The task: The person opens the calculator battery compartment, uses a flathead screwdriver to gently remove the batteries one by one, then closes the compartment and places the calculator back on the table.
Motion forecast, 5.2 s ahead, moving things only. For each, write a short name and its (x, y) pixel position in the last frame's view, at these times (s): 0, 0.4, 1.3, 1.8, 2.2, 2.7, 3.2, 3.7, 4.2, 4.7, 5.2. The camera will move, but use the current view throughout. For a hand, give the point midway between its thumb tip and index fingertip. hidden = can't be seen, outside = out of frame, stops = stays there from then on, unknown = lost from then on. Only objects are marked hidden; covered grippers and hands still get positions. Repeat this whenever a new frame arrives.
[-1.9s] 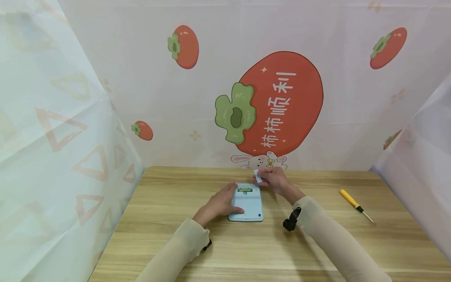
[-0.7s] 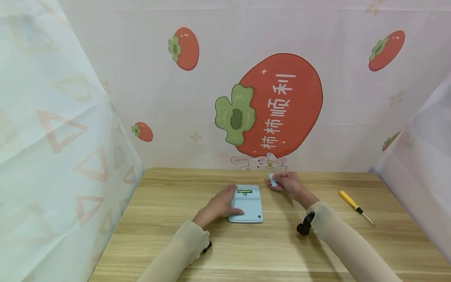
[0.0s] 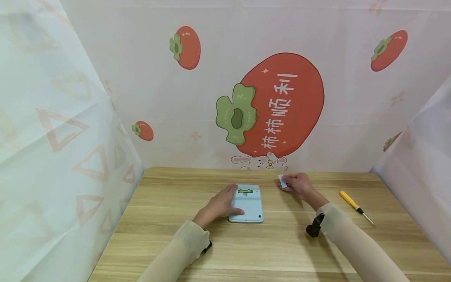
small light blue battery cover: (283, 181) (288, 182) (297, 180) (301, 181) (303, 181) stops
right hand: (279, 178) (286, 179) (295, 177) (298, 178) (300, 179) (301, 181) (303, 184) (304, 184) (305, 183) (305, 183) (307, 178)

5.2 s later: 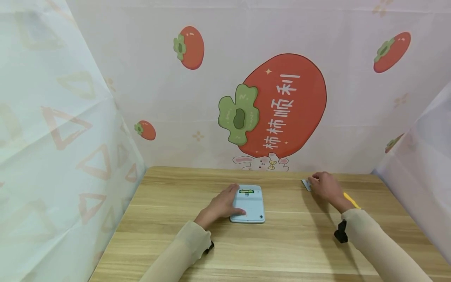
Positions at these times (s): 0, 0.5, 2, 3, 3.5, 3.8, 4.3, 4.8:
yellow-handled screwdriver: (354, 204) (354, 204) (354, 204) (354, 204) (354, 204) (354, 204) (337, 193) (338, 193)
right hand: (309, 179) (316, 178) (337, 192) (341, 192) stops

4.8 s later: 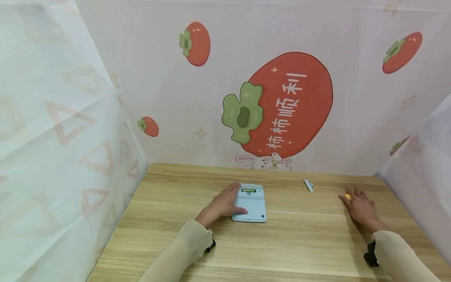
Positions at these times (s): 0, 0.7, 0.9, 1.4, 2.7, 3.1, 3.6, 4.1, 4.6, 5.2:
yellow-handled screwdriver: (349, 197) (349, 196) (350, 196) (352, 194) (355, 202) (347, 197) (340, 195) (330, 190) (320, 186) (309, 184)
right hand: (343, 191) (343, 192) (344, 192) (350, 194) (344, 183) (343, 177) (344, 174) (337, 173) (329, 172) (320, 171)

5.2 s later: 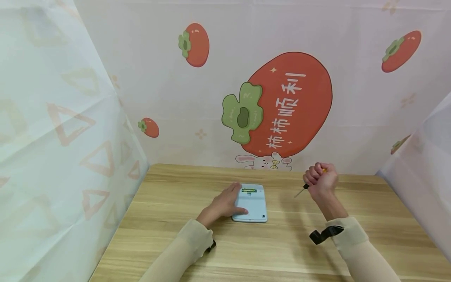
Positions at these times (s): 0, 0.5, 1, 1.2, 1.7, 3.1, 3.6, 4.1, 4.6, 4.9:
yellow-handled screwdriver: (309, 184) (296, 185) (287, 184) (284, 184) (277, 183) (266, 181) (262, 180) (261, 180) (258, 182) (257, 182)
right hand: (320, 170) (308, 170) (297, 170) (294, 170) (287, 169) (273, 168) (266, 167) (262, 165) (259, 165) (257, 165)

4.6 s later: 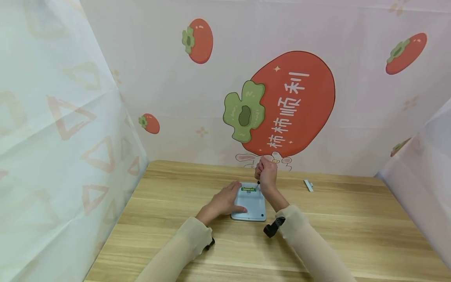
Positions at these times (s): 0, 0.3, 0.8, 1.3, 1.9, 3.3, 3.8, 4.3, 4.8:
yellow-handled screwdriver: (259, 181) (257, 182) (258, 181) (260, 182) (261, 181) (263, 183) (260, 182) (265, 182) (268, 183)
right hand: (260, 164) (258, 164) (260, 166) (264, 166) (266, 166) (270, 168) (263, 167) (275, 168) (280, 170)

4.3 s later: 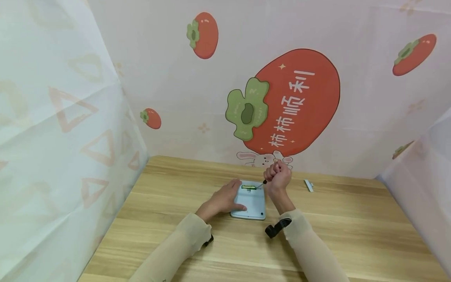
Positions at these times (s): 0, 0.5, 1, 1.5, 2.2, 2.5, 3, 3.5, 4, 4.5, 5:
yellow-handled screwdriver: (266, 181) (269, 182) (269, 182) (268, 182) (269, 181) (271, 179) (278, 180) (289, 183) (301, 185) (315, 193) (332, 201)
right hand: (276, 167) (281, 170) (282, 169) (280, 169) (281, 167) (282, 165) (288, 164) (297, 164) (306, 165) (315, 170) (324, 173)

